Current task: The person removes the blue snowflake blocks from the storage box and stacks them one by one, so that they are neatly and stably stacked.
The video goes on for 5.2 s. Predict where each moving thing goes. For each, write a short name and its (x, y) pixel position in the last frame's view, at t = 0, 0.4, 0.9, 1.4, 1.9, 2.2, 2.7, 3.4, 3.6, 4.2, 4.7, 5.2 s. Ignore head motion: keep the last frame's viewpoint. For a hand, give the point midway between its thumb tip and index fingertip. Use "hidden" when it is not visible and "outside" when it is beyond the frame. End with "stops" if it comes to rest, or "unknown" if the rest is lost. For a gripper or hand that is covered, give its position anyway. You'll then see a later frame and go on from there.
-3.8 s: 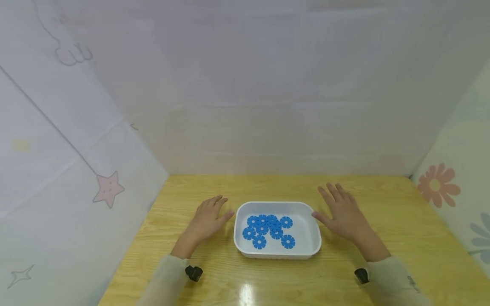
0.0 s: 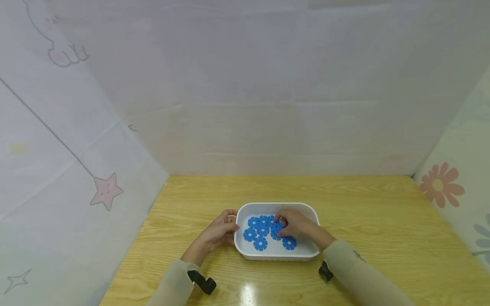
blue snowflake block: (276, 228) (276, 227) (280, 226) (293, 220) (317, 215) (327, 215) (336, 218) (341, 220) stops
right hand: (270, 230) (268, 229) (271, 228) (285, 222) (310, 216) (321, 216) (329, 216) (334, 220) (334, 221) (334, 218) (312, 206) (286, 214)

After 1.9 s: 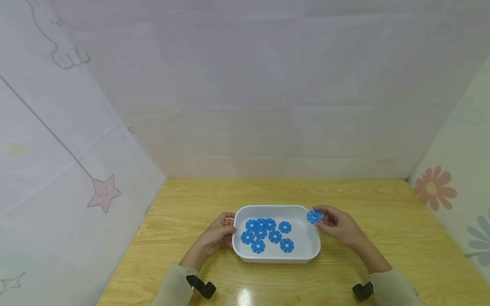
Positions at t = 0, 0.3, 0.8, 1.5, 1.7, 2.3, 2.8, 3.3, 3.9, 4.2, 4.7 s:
blue snowflake block: (315, 217) (324, 217) (333, 220) (338, 222) stops
right hand: (308, 218) (318, 218) (326, 218) (331, 223) (331, 223) (331, 220) (309, 209) (284, 216) (266, 226) (260, 230) (256, 235)

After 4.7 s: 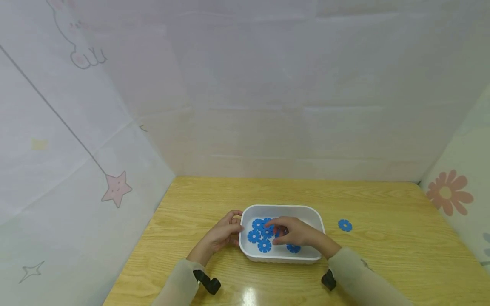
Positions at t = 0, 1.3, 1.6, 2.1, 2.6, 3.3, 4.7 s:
blue snowflake block: (264, 246) (264, 246) (265, 246) (265, 247) (265, 247) (264, 244) (301, 219)
right hand: (262, 235) (257, 246) (257, 247) (258, 247) (258, 248) (256, 245) (293, 220)

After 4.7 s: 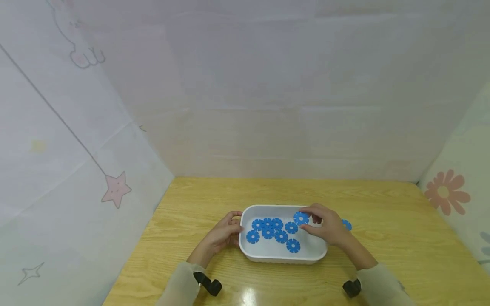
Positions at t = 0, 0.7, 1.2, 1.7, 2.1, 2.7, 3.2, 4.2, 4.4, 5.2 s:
blue snowflake block: (302, 218) (330, 214) (342, 214) (345, 219) (346, 222) stops
right hand: (293, 220) (323, 215) (335, 215) (338, 219) (339, 223) (339, 224) (338, 225) (337, 226) (338, 221) (315, 208)

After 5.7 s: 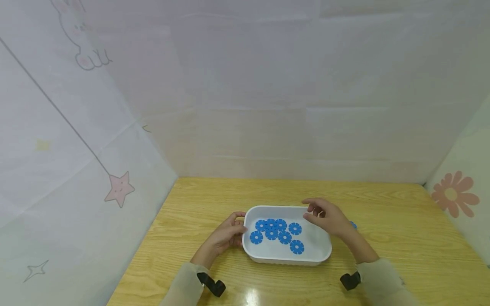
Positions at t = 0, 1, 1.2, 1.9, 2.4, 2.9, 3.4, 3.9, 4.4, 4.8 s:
blue snowflake block: (297, 247) (297, 247) (297, 247) (297, 247) (297, 246) (295, 246) (293, 245) (293, 245) (292, 244) (290, 238)
right hand: (297, 210) (282, 224) (282, 227) (288, 245) (290, 248) (288, 248) (286, 247) (286, 247) (284, 246) (283, 239)

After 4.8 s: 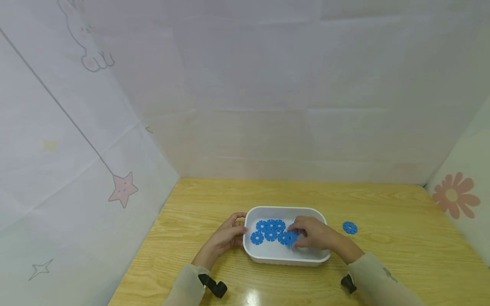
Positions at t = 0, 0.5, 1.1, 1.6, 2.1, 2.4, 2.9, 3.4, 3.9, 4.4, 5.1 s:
blue snowflake block: (291, 239) (294, 230) (309, 223) (325, 221) (342, 218) (348, 217) (353, 219) (352, 222) (352, 225) stops
right hand: (284, 239) (286, 232) (301, 226) (318, 222) (335, 220) (341, 218) (347, 219) (346, 222) (346, 226) stops

